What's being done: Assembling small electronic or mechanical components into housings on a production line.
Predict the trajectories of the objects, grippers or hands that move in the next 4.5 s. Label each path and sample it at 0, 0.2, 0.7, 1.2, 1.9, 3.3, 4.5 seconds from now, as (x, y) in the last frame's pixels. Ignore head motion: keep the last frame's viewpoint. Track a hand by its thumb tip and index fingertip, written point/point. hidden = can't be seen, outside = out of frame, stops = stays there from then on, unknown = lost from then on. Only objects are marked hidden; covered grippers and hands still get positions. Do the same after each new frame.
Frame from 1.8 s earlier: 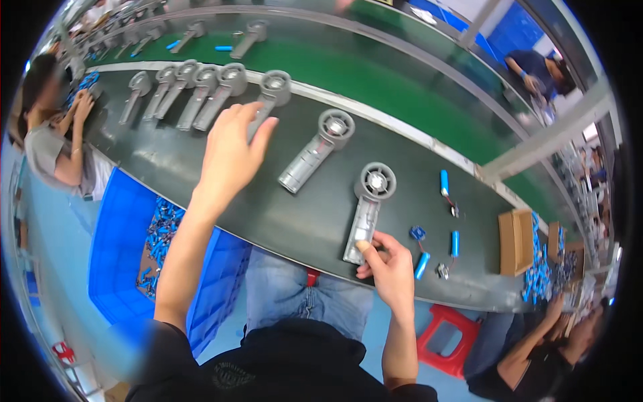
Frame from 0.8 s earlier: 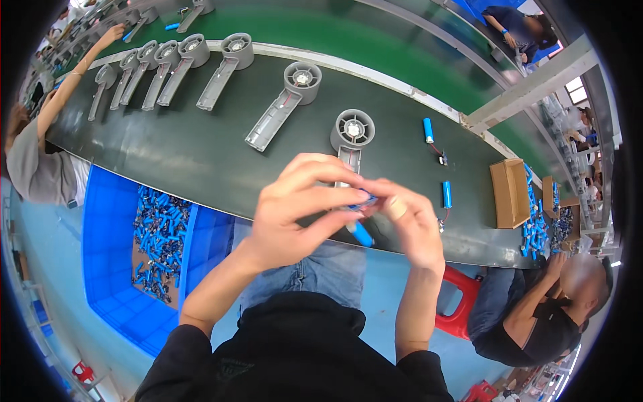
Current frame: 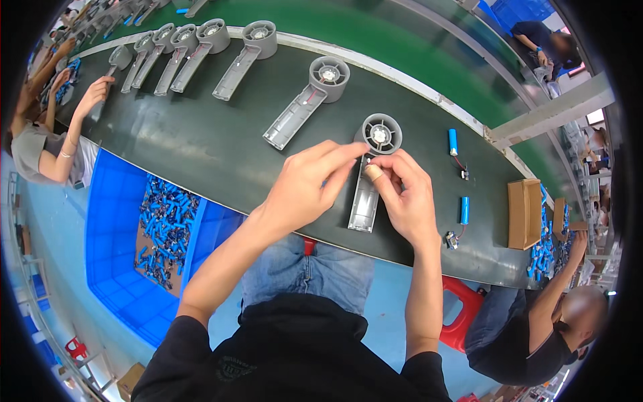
blue battery with circuit board: (340, 203) (331, 197) (339, 187) (348, 192) (346, 196) stops
left hand: (346, 165)/(357, 153) (348, 165)/(361, 155) (349, 174)/(357, 152) (343, 182)/(364, 158) (337, 187)/(358, 163) stops
right hand: (372, 172)/(374, 165) (370, 175)/(373, 168) (371, 168)/(375, 160) (370, 171)/(372, 165) (367, 177)/(367, 169) (370, 177)/(362, 172) (367, 179)/(371, 171)

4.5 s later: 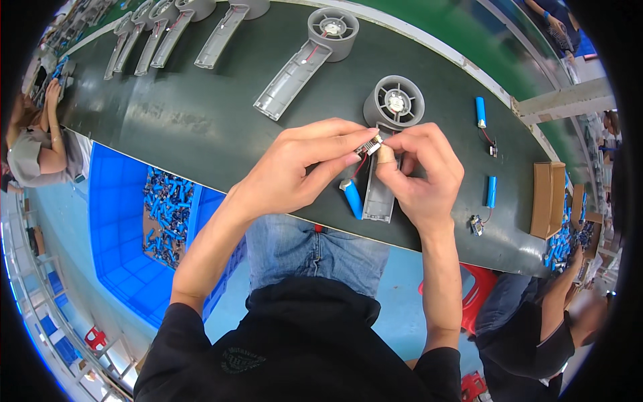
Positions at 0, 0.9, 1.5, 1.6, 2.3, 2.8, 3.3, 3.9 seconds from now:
grey fan housing: (387, 144) (387, 144) (387, 144) (387, 144) outside outside stops
grey fan housing: (309, 58) (309, 58) (309, 58) (309, 58) (309, 58) (309, 58) (389, 147) (389, 153)
blue battery with circuit board: (357, 179) (349, 182) (353, 180) (355, 181) outside outside stops
blue battery with circuit board: (484, 123) (484, 123) (484, 123) (484, 123) (484, 123) (484, 123) (488, 129) (444, 186)
left hand: (346, 160)/(374, 134) (343, 159)/(379, 137) (343, 155)/(377, 135) (343, 154)/(376, 134) outside outside (399, 133)/(419, 85) (428, 181)/(455, 151)
right hand: (384, 153)/(389, 143) (382, 147)/(389, 141) (385, 147)/(389, 142) (383, 148)/(387, 142) (427, 4)/(431, 18) (453, 3)/(455, 15) (484, 156)/(494, 141) (459, 182)/(444, 149)

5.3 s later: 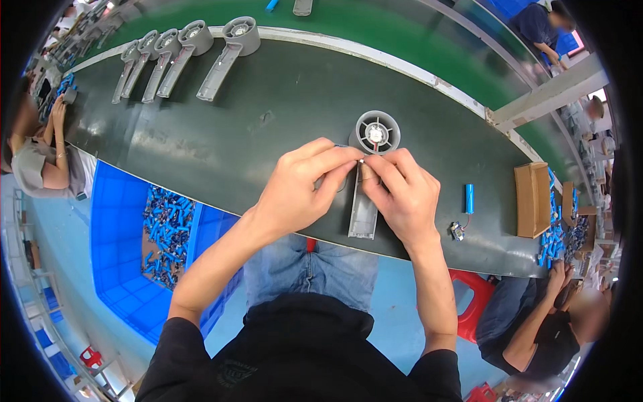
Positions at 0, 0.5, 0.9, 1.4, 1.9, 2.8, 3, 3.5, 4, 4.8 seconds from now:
blue battery with circuit board: (340, 151) (331, 174) (332, 175) (347, 174) (343, 179) (338, 183) stops
left hand: (346, 167)/(358, 153) (338, 178)/(352, 153) (336, 185)/(352, 157) (336, 188)/(356, 162) (336, 182)/(355, 160) stops

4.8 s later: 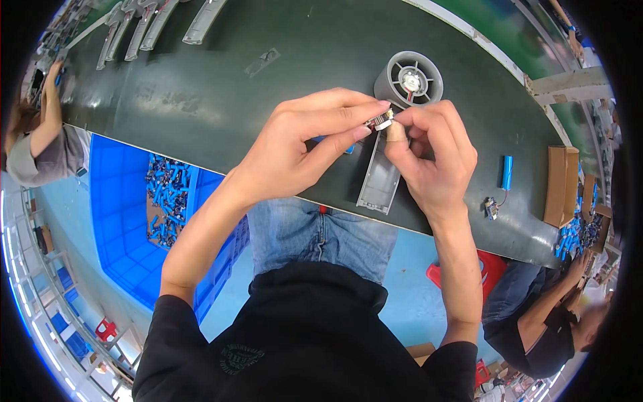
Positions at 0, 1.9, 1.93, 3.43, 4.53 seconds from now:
grey fan housing: (395, 128) (395, 128) (395, 128) (395, 128) outside
blue battery with circuit board: (362, 136) (364, 138) (364, 137) (355, 136) outside
left hand: (354, 133)/(383, 111) (351, 136)/(383, 115) (351, 135)/(383, 114) (360, 135)/(387, 109) outside
right hand: (391, 127)/(402, 124) (391, 125)/(399, 120) (391, 124)/(400, 119) (393, 120)/(398, 111) outside

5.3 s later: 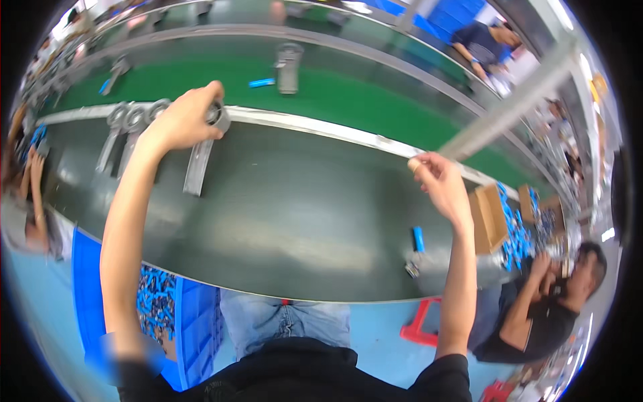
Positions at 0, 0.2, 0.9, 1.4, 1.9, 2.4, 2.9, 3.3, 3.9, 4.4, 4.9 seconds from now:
grey fan housing: (206, 143) (282, 208) (315, 244) stops
blue battery with circuit board: (417, 248) (417, 248) (392, 262) (322, 283) (287, 265) (287, 250) (296, 251) (297, 249) (297, 241) (292, 253) (299, 259)
left hand: (218, 137)/(222, 99) (287, 190)/(284, 152) (344, 260)/(362, 243) (308, 274)/(317, 266) (282, 246)/(282, 234) (299, 248)/(298, 238) (295, 243)/(299, 234) (294, 249)/(299, 225) (291, 235)/(299, 223) (292, 255)/(307, 232) (292, 257)/(306, 225)
right hand: (410, 166)/(412, 162) (414, 256)/(436, 232) (424, 244)/(408, 232) (347, 235)/(320, 233) (321, 254)/(316, 237) (324, 248)/(312, 233) (311, 240)/(308, 230) stops

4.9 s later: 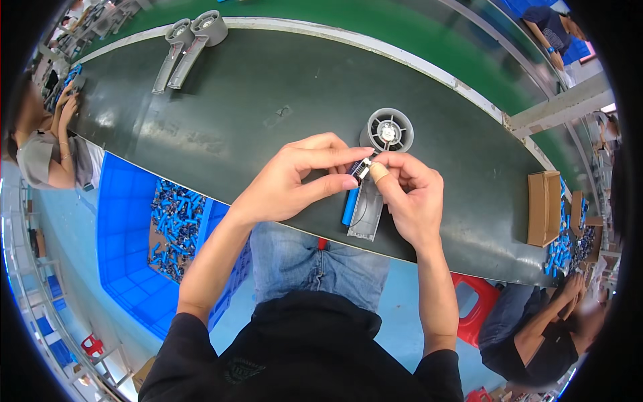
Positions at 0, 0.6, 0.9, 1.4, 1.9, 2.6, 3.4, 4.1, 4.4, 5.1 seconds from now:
grey fan housing: (377, 171) (377, 171) (377, 171) (377, 171) (374, 169) outside outside outside outside hidden
grey fan housing: (199, 45) (199, 45) (199, 45) (199, 45) (199, 45) (199, 45) (333, 117) (370, 174) (370, 174) hidden
blue battery with circuit board: (354, 191) (353, 196) (353, 197) (353, 199) (342, 171) (321, 3) outside outside outside hidden
left hand: (345, 188)/(369, 152) (338, 190)/(371, 158) (340, 188)/(372, 159) (339, 185)/(372, 162) (344, 133)/(369, 130) outside (344, 91)/(348, 62) (146, 204)/(149, 207) (178, 198)/(170, 199) (184, 193)/(179, 197)
right hand: (374, 169)/(371, 166) (373, 173)/(373, 166) (369, 173)/(375, 168) (370, 171)/(377, 166) (379, 181)/(399, 172) outside (421, 167)/(425, 155) (179, 230)/(188, 223) (194, 178)/(214, 174) (184, 184)/(192, 199)

